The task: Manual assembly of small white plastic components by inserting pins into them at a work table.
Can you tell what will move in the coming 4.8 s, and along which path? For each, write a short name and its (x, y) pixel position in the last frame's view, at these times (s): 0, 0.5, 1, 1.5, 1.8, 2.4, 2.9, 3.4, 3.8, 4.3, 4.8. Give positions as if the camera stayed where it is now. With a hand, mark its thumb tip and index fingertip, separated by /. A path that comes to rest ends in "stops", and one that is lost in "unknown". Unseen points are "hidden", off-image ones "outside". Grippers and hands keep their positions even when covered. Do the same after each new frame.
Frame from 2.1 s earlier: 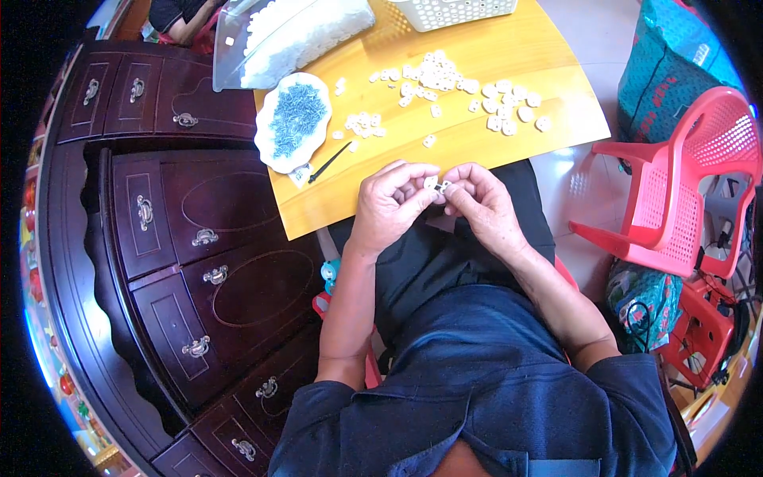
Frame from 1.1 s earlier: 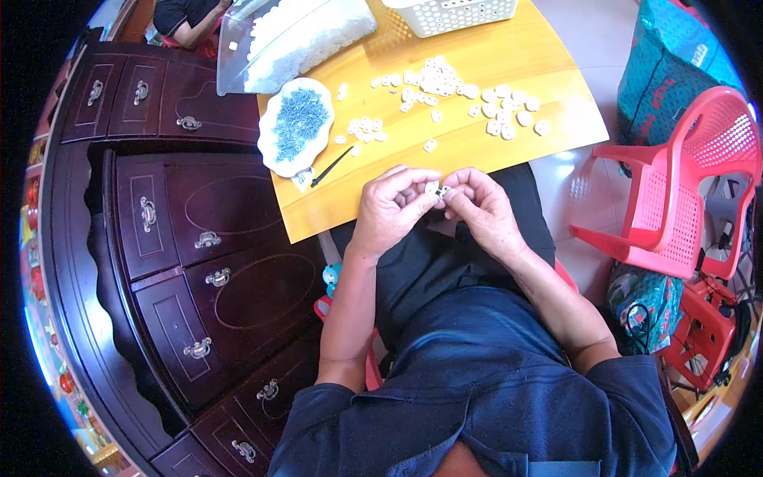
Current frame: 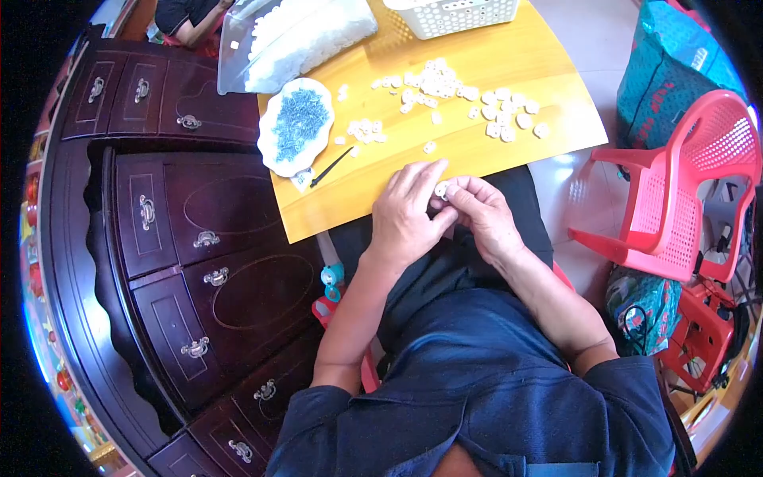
white oval plastic cover: (441, 188) (441, 194) (444, 196) (450, 194) (449, 192) (454, 190) (452, 186) (454, 189) (458, 184) (448, 164) hidden
small white plastic pin holder: (442, 192) (442, 196) (444, 197) (450, 195) (449, 193) (454, 191) (451, 188) (454, 191) (458, 185) (448, 166) hidden
left hand: (447, 202)/(445, 167) (447, 200)/(447, 177) (446, 200)/(448, 181) (454, 196)/(456, 181) (455, 193)/(457, 177) (457, 192)/(458, 172) (457, 191)/(457, 170) (461, 191)/(460, 175) (463, 187)/(464, 172) (452, 171)/(452, 162) (486, 128)/(489, 110)
right hand: (450, 188)/(442, 191) (453, 186)/(443, 191) (454, 187)/(447, 194) (460, 186)/(455, 197) (460, 184)/(456, 196) (463, 183)/(458, 191) (464, 184)/(457, 189) (465, 183)/(459, 190) (470, 181)/(464, 189) (471, 179)/(456, 186) (455, 192)/(442, 201)

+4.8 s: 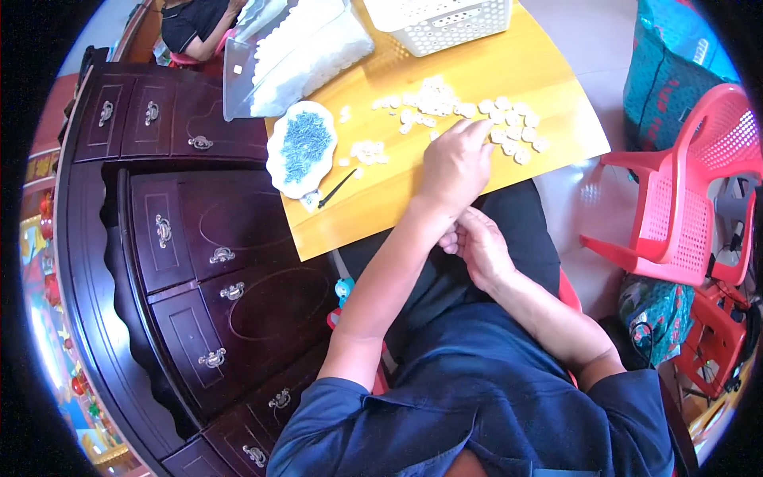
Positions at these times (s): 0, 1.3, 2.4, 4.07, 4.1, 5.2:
white oval plastic cover: hidden (406, 136) (440, 217) hidden hidden hidden
left hand: (486, 144)/(488, 125) (409, 139)/(409, 135) (389, 116)/(391, 112) (451, 208)/(445, 203) (450, 207)/(445, 201) (417, 205)/(419, 206)
right hand: (458, 209)/(445, 218) (448, 213)/(437, 223) (451, 208)/(442, 219) (461, 197)/(457, 209) (460, 196)/(456, 208) (464, 184)/(467, 186)

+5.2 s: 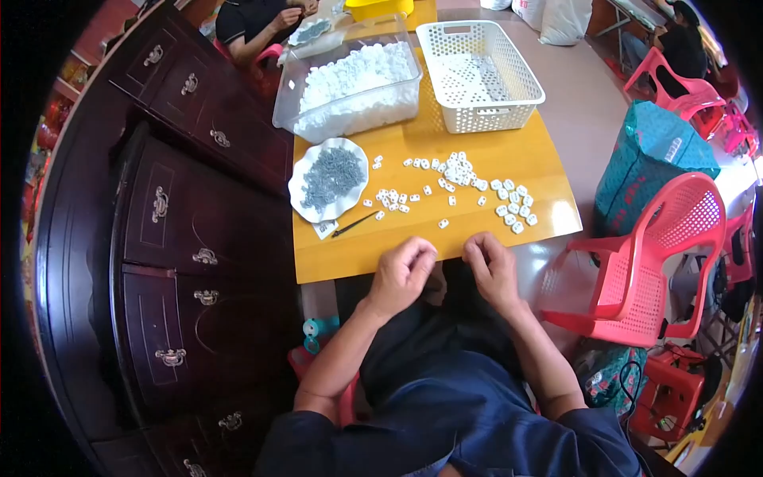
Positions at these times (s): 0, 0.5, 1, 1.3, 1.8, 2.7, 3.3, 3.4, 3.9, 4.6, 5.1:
small white plastic pin holder: (444, 223) (444, 223) (444, 223) (444, 223) (444, 223) (461, 236) (473, 244) (472, 243) (465, 253) (462, 256) (462, 258)
left hand: (432, 254)/(432, 256) (467, 314)/(463, 311) (463, 309)/(456, 305) (461, 309)/(454, 305) (461, 308)/(454, 305) (461, 311)/(456, 306) (451, 294)/(449, 292) (447, 283)/(444, 284) (448, 250)/(448, 250) (452, 253)/(450, 253) (453, 255)/(451, 255)
right hand: (469, 245)/(470, 248) (463, 199)/(467, 198) (474, 191)/(469, 185) (480, 194)/(477, 188) (480, 201)/(475, 192) (449, 226)/(455, 221) (477, 244)/(477, 239) (476, 246)/(474, 238) (469, 255)/(472, 246) (466, 259)/(471, 252) (464, 261)/(472, 253)

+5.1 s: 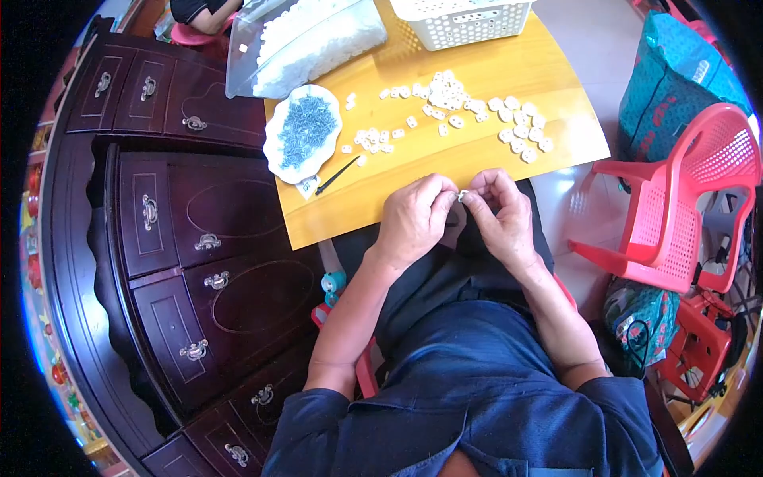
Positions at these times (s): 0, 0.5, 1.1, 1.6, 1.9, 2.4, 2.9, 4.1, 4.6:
white oval plastic cover: (455, 122) (455, 122) (455, 122) (455, 122) (455, 122) (456, 123) (473, 163) (464, 199) (446, 186)
small white plastic pin holder: (461, 196) (464, 194) (469, 190) (465, 193) (472, 186) (483, 178) (494, 171) (477, 180) (466, 188)
left hand: (451, 192)/(448, 192) (456, 191)/(452, 192) (458, 186)/(459, 187) (458, 187)/(459, 189) (446, 177)/(447, 169) (450, 131)/(453, 119) (470, 166)/(468, 165) (461, 200)/(464, 190) (442, 189)/(442, 176)

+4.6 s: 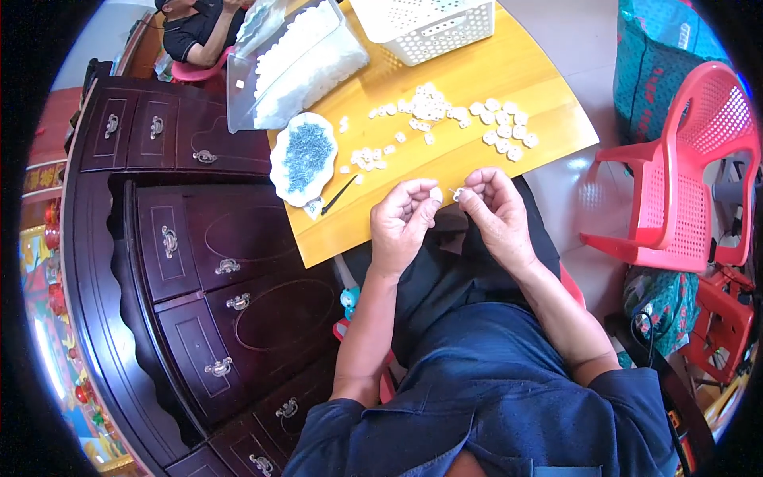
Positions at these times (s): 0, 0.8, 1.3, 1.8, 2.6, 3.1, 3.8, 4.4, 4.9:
white oval plastic cover: (436, 194) (438, 193) (439, 194) (447, 200) (449, 204) (449, 205) (442, 188) (461, 162) (475, 142)
small white plastic pin holder: (458, 194) (454, 200) (453, 200) (449, 205) (449, 205) (448, 206) (441, 190) hidden hidden
left hand: (435, 198)/(433, 185) (436, 199)/(435, 183) (437, 200)/(437, 183) (444, 205)/(446, 190) (454, 214)/(452, 191) (452, 209)/(452, 193) (443, 195)/(442, 180) (470, 145)/(470, 127) (458, 134)/(455, 131)
right hand: (461, 195)/(466, 183) (457, 200)/(462, 189) (457, 200)/(461, 189) (456, 201)/(452, 192) (461, 196)/(450, 202) (461, 200)/(451, 205) (462, 193)/(450, 202) (451, 215)/(454, 230) (449, 215)/(454, 230)

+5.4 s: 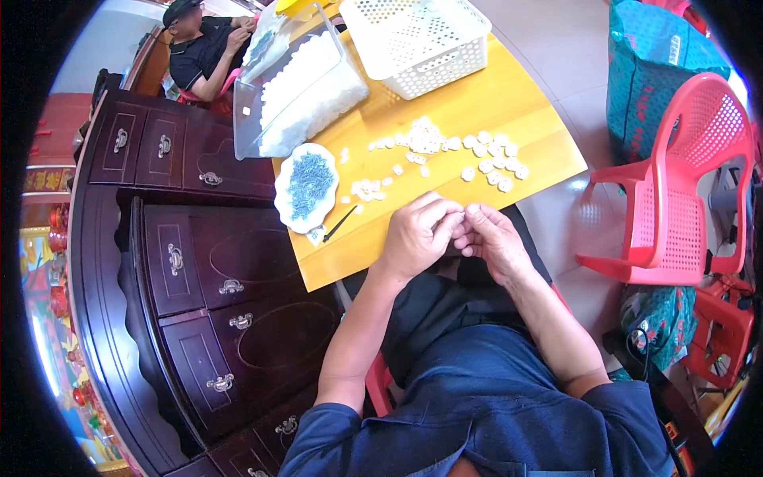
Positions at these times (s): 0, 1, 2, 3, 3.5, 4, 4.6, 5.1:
left hand: (455, 213)/(455, 210) (429, 154)/(425, 159) (438, 217)/(437, 206) (447, 222)/(444, 210) (449, 221)/(448, 210) (446, 221)/(448, 198) (425, 183)/(428, 168) (417, 183)/(413, 178)
right hand: (472, 207)/(461, 218) (469, 212)/(461, 209) (461, 220)/(459, 216) (460, 226)/(460, 220) (461, 225)/(461, 221) (464, 220)/(464, 214) (475, 210)/(473, 203) (466, 219)/(465, 205)

